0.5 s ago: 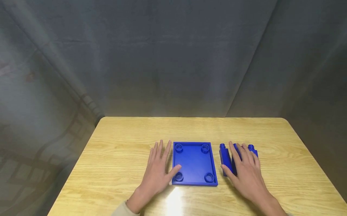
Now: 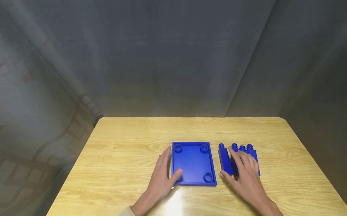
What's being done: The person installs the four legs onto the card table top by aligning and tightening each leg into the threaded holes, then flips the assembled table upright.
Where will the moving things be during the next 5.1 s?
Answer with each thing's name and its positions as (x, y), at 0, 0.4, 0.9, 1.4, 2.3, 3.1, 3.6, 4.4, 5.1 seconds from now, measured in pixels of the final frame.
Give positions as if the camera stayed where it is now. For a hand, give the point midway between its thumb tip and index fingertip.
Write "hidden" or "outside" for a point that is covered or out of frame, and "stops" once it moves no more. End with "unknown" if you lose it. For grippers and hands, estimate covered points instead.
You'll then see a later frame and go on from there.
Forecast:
blue table leg: (224, 160) (224, 160) (224, 160) (221, 158) (232, 161) (231, 159) (213, 147) (187, 138) (181, 140)
left hand: (177, 159) (179, 163) (183, 168) (183, 168) unknown
right hand: (228, 161) (226, 166) (225, 167) (228, 167) (246, 162) (245, 156) (223, 140) (191, 130) (181, 133)

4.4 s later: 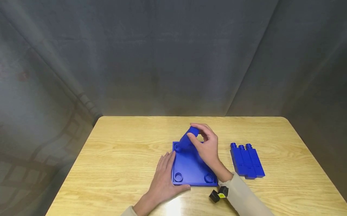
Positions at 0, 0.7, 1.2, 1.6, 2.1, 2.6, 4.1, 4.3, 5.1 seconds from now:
blue table leg: (188, 138) (181, 140) stops
right hand: (192, 130) (181, 133) (177, 134) (179, 132) (179, 133) (181, 132) (178, 135) (177, 135) (180, 136)

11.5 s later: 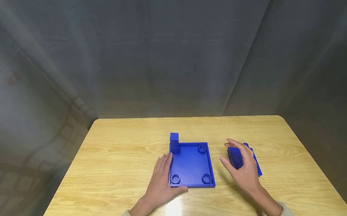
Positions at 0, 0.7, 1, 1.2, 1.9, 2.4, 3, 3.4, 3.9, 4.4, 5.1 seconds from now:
blue table leg: (233, 159) (233, 159) (233, 159) (234, 160) (227, 162) (227, 162) (227, 160) (229, 160) (233, 161) (236, 162) (222, 147)
right hand: (228, 151) (240, 164) (239, 165) (237, 165) (230, 168) (232, 167) (236, 167) (242, 163) (248, 166) (250, 164) (233, 145)

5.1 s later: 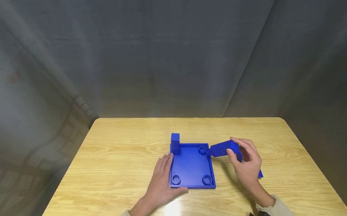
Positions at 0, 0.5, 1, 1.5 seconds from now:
blue table leg: (223, 148) (214, 143) (209, 143) (207, 142)
right hand: (234, 146) (223, 138) (216, 138) (209, 136)

